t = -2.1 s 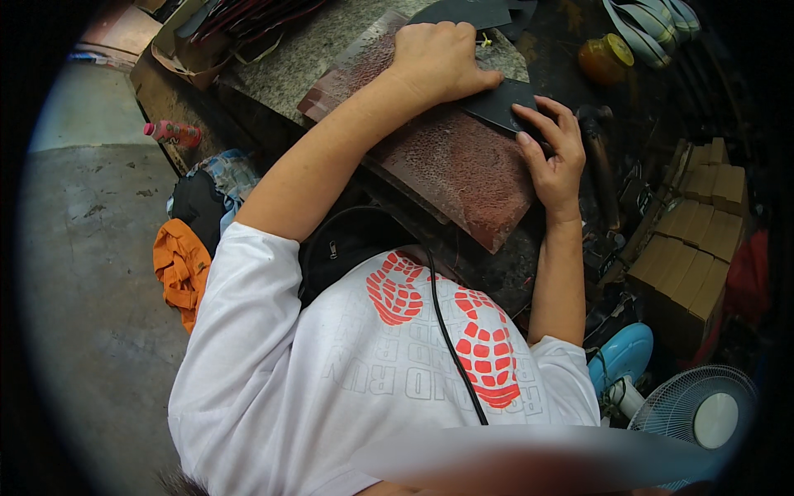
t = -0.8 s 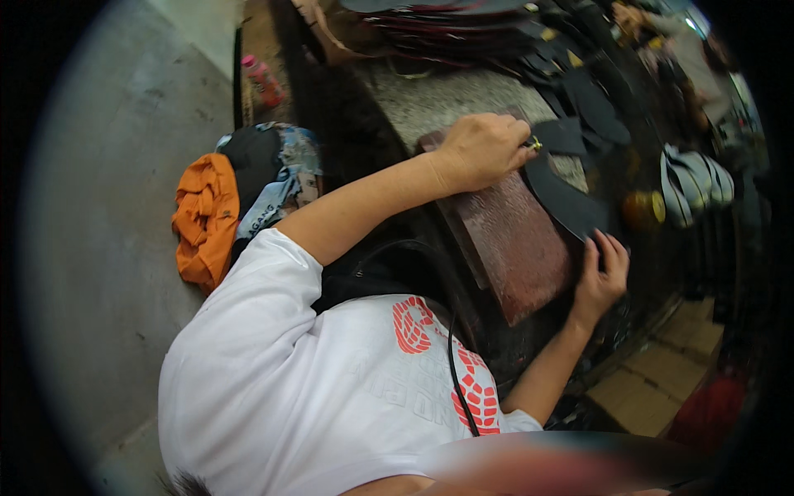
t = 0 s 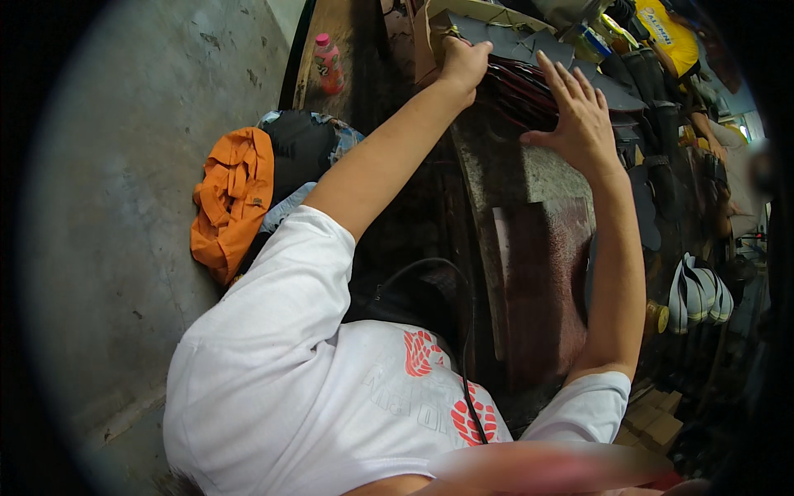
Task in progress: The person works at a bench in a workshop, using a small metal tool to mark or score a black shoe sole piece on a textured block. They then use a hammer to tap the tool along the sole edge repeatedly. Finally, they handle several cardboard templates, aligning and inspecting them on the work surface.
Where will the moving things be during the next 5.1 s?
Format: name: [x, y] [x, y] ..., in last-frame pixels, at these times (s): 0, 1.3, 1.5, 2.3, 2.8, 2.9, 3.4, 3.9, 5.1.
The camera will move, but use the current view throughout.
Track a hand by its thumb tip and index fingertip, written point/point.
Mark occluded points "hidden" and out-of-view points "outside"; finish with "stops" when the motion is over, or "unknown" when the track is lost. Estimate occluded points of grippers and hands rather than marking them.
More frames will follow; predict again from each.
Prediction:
small metal tool with yellow wrap: [454, 33] hidden hidden hidden hidden hidden [524, 158] [540, 194] [519, 207]
stack of black and red shoe pieces: [533, 77] [560, 89] [561, 86] [560, 88] [566, 94] [565, 95] [561, 137] stops
tied bundle of cream cardboard templates: hidden [498, 66] [495, 61] [489, 44] [448, 26] [446, 30] [577, 223] [569, 253] [558, 249]
left hand: [490, 40]/[471, 40] [486, 47]/[478, 28] [485, 40]/[478, 20] [488, 9]/outside outside outside [554, 209]/[533, 179] [550, 226]/[540, 216] [530, 245]/[523, 221]
right hand: [535, 129]/[545, 54] [591, 156]/[601, 97] [591, 159]/[599, 101] [590, 164]/[599, 106] [582, 172]/[596, 103] [579, 177]/[598, 102] [621, 253]/[647, 236] [523, 291]/[573, 276] [523, 297]/[558, 275]

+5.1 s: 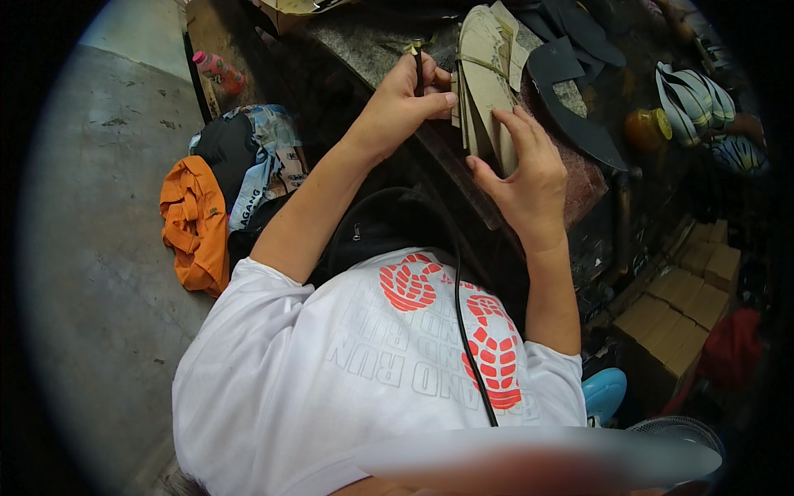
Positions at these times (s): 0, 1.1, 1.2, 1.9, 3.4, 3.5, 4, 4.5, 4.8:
small metal tool with yellow wrap: [418, 67] [423, 67] [423, 67] [443, 65] [414, 65] [413, 65] [414, 61] [421, 64] [457, 51]
tied bundle of cream cardboard templates: [488, 84] [488, 97] [489, 97] [498, 114] [474, 87] [473, 88] [472, 99] [465, 109] [468, 105]
curved tan cardboard template: hidden hidden hidden [555, 155] [560, 183] [594, 180] [617, 174] [518, 166] [518, 166]
wide curved tan cardboard template: hidden hidden hidden hidden [551, 168] [551, 168] [551, 168] [553, 165] [570, 172]
left hand: [455, 96]/[432, 78] [460, 97]/[440, 83] [460, 97]/[440, 83] [468, 107]/[450, 86] [440, 91]/[423, 78] [440, 88]/[423, 77] [445, 89]/[428, 77] [461, 78]/[432, 78] [461, 93]/[443, 60]
right hand: [483, 154]/[504, 111] [530, 164]/[529, 144] [535, 165]/[533, 145] [588, 193]/[598, 178] [586, 226]/[592, 217] [607, 229]/[615, 223] [627, 227]/[633, 220] [557, 179]/[583, 161] [578, 214]/[600, 199]

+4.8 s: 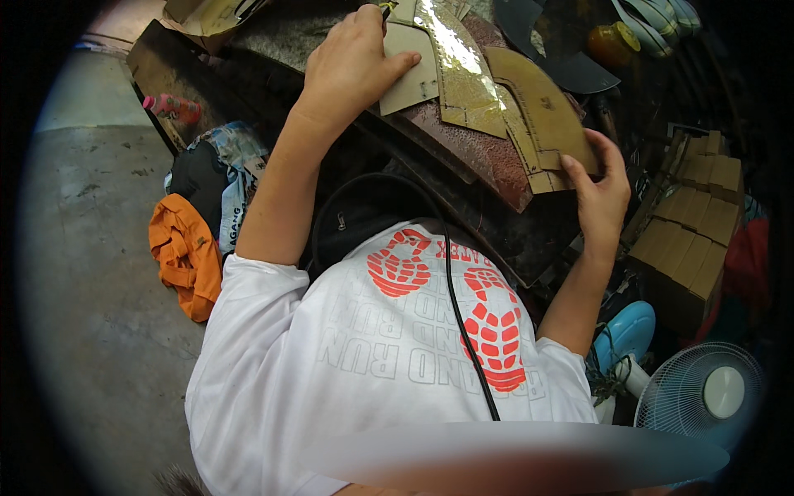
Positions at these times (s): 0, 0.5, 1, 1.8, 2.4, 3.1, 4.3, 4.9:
small metal tool with yellow wrap: [385, 14] [458, 11] [459, 28] [464, 19] [473, 5] [471, 14] hidden hidden
tied bundle of cream cardboard templates: [409, 64] [393, 42] stops
wide curved tan cardboard template: [548, 109] [568, 107] [550, 112] [543, 106] [541, 106] stops
narrow curved tan cardboard template: [521, 143] [528, 130] [520, 138] [514, 132] [512, 125] [513, 129] [523, 148] [527, 156]
left hand: [403, 54]/[372, 26] [484, 60]/[475, 33] [489, 74]/[469, 49] [486, 72]/[462, 34] [474, 61]/[482, 17] [484, 75]/[461, 39] [497, 90]/[466, 30] [500, 102]/[480, 24]
right hand: [567, 153]/[587, 132] [607, 154]/[614, 140] [593, 154]/[599, 138] [586, 148]/[594, 131] [588, 147]/[595, 129] [584, 145]/[590, 127] [579, 142]/[585, 122] [578, 136]/[582, 117]

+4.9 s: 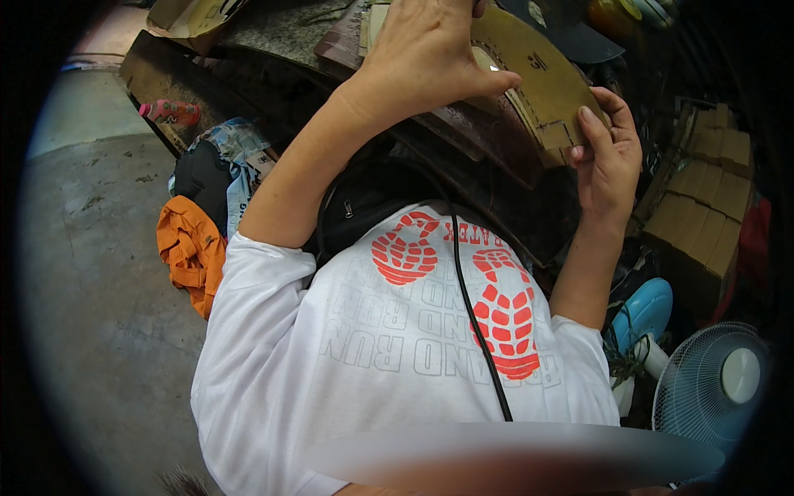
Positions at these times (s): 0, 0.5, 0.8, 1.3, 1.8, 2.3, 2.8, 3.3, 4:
small metal tool with yellow wrap: hidden hidden hidden outside outside outside outside outside [430, 2]
tied bundle of cream cardboard templates: [375, 25] [375, 25] [375, 25] [398, 24] [401, 25] [415, 29] [414, 33] [434, 36] [441, 23]
curved tan cardboard template: [484, 103] [484, 103] [484, 103] [484, 103] [484, 103] outside [475, 16] hidden hidden
wide curved tan cardboard template: [540, 74] [537, 75] [537, 73] [604, 75] [607, 76] [465, 39] [536, 23] hidden hidden
narrow curved tan cardboard template: [533, 130] [547, 151] [547, 151] [541, 113] [563, 81] [453, 58] [514, 69] hidden hidden
left hand: [500, 75]/outside [508, 87]/[491, 1] [508, 82]/outside [380, 6]/outside [396, 9]/outside [409, 27]/[376, 9] [401, 24]/[393, 1] [417, 12]/outside [442, 34]/[426, 18]
right hand: [585, 107]/[588, 87] [583, 103]/[585, 84] [579, 104]/[584, 86] [633, 134]/[644, 121] [625, 127]/[634, 116] [483, 84]/[517, 43] [561, 49]/[557, 22] [541, 120]/[496, 84] [516, 103]/[485, 70]

